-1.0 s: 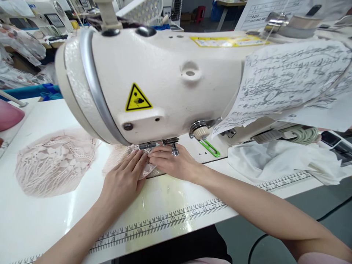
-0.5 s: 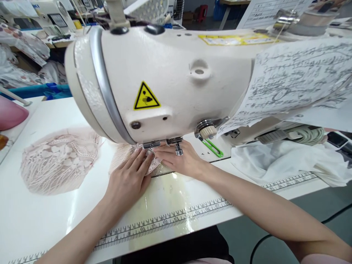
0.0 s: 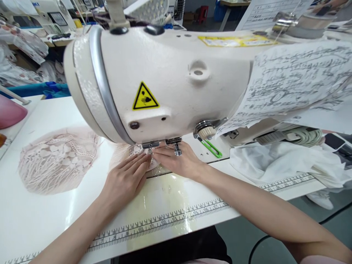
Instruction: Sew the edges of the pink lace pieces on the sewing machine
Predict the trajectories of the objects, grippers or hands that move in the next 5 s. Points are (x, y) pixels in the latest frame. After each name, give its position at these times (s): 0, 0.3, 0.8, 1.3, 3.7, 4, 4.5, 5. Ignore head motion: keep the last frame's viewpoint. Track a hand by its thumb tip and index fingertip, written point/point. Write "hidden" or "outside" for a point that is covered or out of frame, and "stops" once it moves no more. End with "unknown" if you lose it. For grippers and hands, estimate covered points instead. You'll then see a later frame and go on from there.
left hand: (145, 170)/(152, 162) (141, 167)/(147, 157) (142, 167)/(149, 159) (141, 169)/(150, 156) (138, 166)/(146, 155) (133, 167)/(144, 154) (140, 168)/(150, 155) (141, 166)/(149, 154)

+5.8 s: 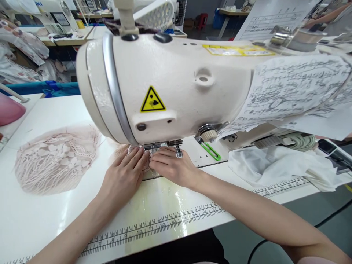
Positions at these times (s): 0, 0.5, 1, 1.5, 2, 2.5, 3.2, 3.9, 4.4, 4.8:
pink lace piece: (133, 154) (133, 153) (134, 153) (132, 152) (130, 151) (129, 151) (129, 150) (130, 150) (129, 147) (128, 145)
right hand: (161, 157)/(156, 165) (162, 153)/(158, 160) (159, 154)/(155, 158) (156, 164)/(152, 161) (154, 164)/(150, 158) (153, 163)/(150, 153) (154, 162)/(151, 153) unknown

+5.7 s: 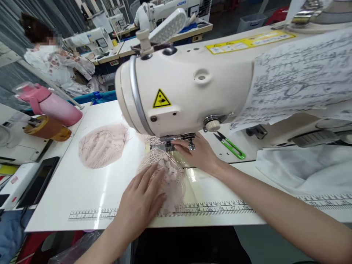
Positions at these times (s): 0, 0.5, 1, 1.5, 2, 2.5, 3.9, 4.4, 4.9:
pink lace piece: (161, 182) (159, 183) (163, 180) (163, 174) (160, 168) (158, 167) (157, 163) (161, 159) (160, 155)
left hand: (163, 193)/(166, 174) (162, 154)/(158, 149) (165, 151)/(160, 151) (167, 152)/(167, 146) (165, 158)/(172, 144) (162, 156)/(169, 144) (155, 193)/(157, 185) (150, 177)/(147, 168) (168, 167)/(164, 164)
right hand: (177, 144)/(172, 143) (179, 148)/(171, 150) (175, 159)/(172, 151) (176, 153)/(176, 156) (174, 154)/(172, 153) (173, 154)/(172, 150) (184, 154)/(173, 158) (178, 162)/(173, 162) (176, 162)/(171, 160)

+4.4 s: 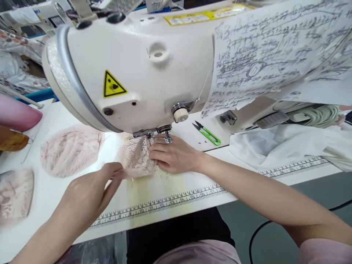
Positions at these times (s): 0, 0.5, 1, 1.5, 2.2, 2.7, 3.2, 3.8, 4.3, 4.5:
pink lace piece: (137, 158) (137, 154) (137, 156) (132, 152) (131, 152) (131, 151) stops
left hand: (125, 179)/(123, 170) (146, 165)/(143, 162) (133, 161)/(142, 164) (145, 163)/(151, 145) (136, 160)/(147, 145) (137, 160)/(146, 144) (143, 159)/(146, 142) (143, 157)/(146, 141) (142, 157)/(150, 145) (140, 158)/(149, 146)
right hand: (158, 158)/(153, 158) (156, 158)/(151, 157) (156, 154)/(151, 158) (151, 154)/(153, 159) (148, 157)/(148, 161) (151, 151)/(150, 157) (156, 144)/(155, 152) (156, 144)/(156, 148) (157, 141)/(155, 148) (155, 141)/(155, 148)

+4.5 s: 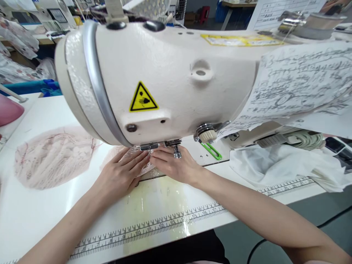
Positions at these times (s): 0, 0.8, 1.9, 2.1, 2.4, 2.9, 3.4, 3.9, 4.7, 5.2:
left hand: (140, 170)/(152, 157) (137, 169)/(148, 153) (143, 170)/(147, 153) (144, 169)/(149, 153) (146, 168)/(150, 153) (144, 169)/(150, 161) (141, 167)/(145, 162) (135, 172)/(136, 177) (145, 180)/(150, 154) (142, 178)/(151, 156)
right hand: (160, 152)/(157, 160) (154, 160)/(151, 168) (161, 152)/(159, 158) (157, 155)/(157, 158) (157, 153)/(155, 156) (163, 151)/(158, 158) (159, 155)/(154, 160) (148, 173)/(146, 174) (146, 179)/(145, 180) (144, 182)/(145, 181)

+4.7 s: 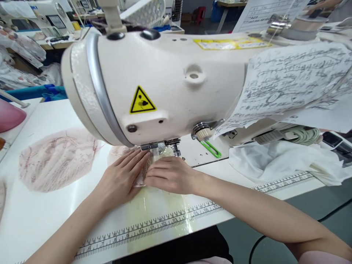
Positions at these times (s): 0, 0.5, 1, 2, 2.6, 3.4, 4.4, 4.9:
pink lace piece: (132, 163) (132, 163) (133, 162) (135, 160) (132, 158) (128, 156) (127, 153) (125, 153)
left hand: (146, 179)/(151, 154) (143, 178)/(152, 156) (144, 176)/(152, 155) (145, 173)/(153, 155) (144, 170)/(152, 160) (140, 166)/(144, 160) (136, 165)/(149, 153) (138, 164)/(149, 153)
right hand: (148, 178)/(147, 180) (146, 181)/(147, 180) (147, 178)/(148, 178) (161, 157)/(157, 164) (158, 161)/(155, 166) (152, 162)/(147, 165) (157, 153)/(154, 157) unknown

